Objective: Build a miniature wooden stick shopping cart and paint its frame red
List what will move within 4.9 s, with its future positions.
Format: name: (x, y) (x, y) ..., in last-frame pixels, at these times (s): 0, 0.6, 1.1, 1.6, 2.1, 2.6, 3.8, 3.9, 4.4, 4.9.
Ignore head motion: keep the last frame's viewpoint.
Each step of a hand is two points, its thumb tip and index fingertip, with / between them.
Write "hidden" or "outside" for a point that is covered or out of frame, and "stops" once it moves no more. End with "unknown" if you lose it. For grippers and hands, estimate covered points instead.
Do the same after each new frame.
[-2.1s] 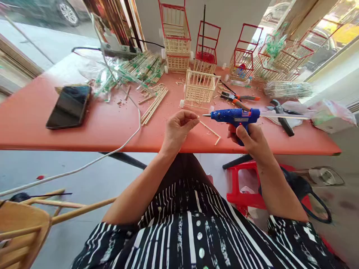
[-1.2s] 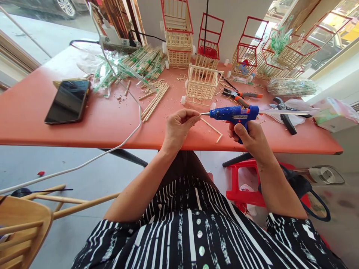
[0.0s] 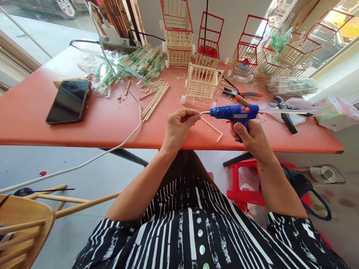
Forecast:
blue hot glue gun: (237, 114) (239, 113) (236, 115) (238, 114) (236, 116) (237, 114) (236, 117) (235, 118) (233, 121) (226, 120)
right hand: (233, 122)/(230, 130) (235, 121)/(231, 130) (232, 123)/(228, 131) (233, 122)/(231, 131) (232, 124)/(227, 133) (233, 123)/(230, 132) (230, 125)/(228, 134) (228, 126)/(227, 133) (225, 130)/(224, 131) (223, 130)/(223, 119)

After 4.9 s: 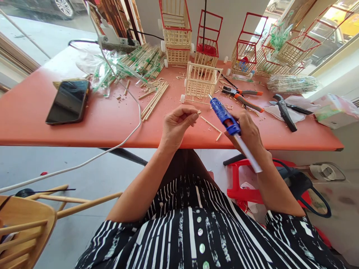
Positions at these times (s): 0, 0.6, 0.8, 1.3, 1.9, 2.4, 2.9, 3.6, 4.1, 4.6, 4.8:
blue hot glue gun: (225, 118) (253, 93) (250, 93) stops
short wooden stick piece: (199, 113) (192, 108) (193, 108) (194, 108) (178, 101) (170, 90) (187, 106) stops
L-shaped wooden stick piece: (211, 125) (211, 125) (211, 125) (211, 125) (210, 124) (202, 100) (201, 105) (199, 108) stops
left hand: (203, 114)/(197, 114) (197, 111)/(190, 110) (199, 111)/(191, 110) (200, 111)/(192, 109) (184, 106)/(175, 103) (176, 90)/(165, 90) (193, 108)/(184, 108) stops
right hand: (223, 129)/(222, 118) (252, 103)/(256, 92) (249, 102)/(251, 93) (251, 100)/(249, 98) (217, 127)/(217, 128) (206, 108)/(207, 111) (205, 109)/(211, 114) (203, 111)/(210, 115) stops

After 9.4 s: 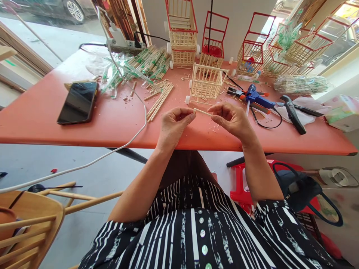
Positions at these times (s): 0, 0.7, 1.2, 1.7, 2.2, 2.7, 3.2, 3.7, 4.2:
left hand: (199, 115)/(194, 113) (198, 114)/(194, 113) (197, 116)/(193, 112) (196, 116)/(195, 114) (196, 116)/(195, 114) (196, 115)/(194, 114) (191, 108)/(192, 109) (190, 117)/(190, 117) (189, 105)/(191, 109)
right hand: (209, 118)/(208, 113) (209, 116)/(209, 118) (210, 116)/(210, 119) (208, 117)/(210, 120) (208, 117)/(210, 120) (208, 117)/(209, 120) (209, 117)/(211, 120) (206, 116)/(208, 119) (206, 114)/(207, 117)

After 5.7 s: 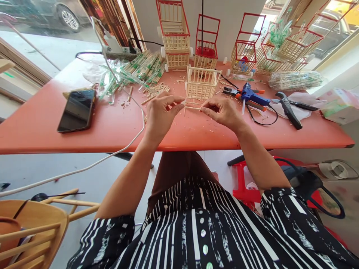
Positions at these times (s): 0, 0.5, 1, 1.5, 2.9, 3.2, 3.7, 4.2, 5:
left hand: (182, 105)/(185, 99) (185, 109)/(188, 109) (184, 111)/(186, 112) (184, 112)/(186, 113) (184, 112)/(186, 115) (184, 113)/(186, 114) (182, 110)/(186, 113) (179, 111)/(181, 109) (185, 119)/(185, 119)
right hand: (200, 110)/(201, 113) (201, 112)/(201, 116) (200, 114)/(201, 116) (200, 114)/(201, 116) (209, 114)/(211, 118) (210, 115)/(211, 118) (210, 114)/(211, 117) (210, 114)/(210, 117) (211, 118)/(211, 118)

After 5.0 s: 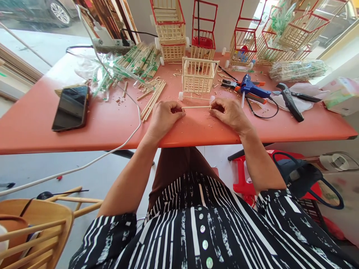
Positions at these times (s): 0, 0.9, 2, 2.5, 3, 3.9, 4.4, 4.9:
left hand: (182, 114)/(183, 114) (198, 106)/(199, 111) (195, 105)/(197, 111) (181, 111)/(181, 110) (181, 113)/(180, 113) (180, 113)/(180, 113) (180, 113)/(182, 114) (181, 109)/(182, 102)

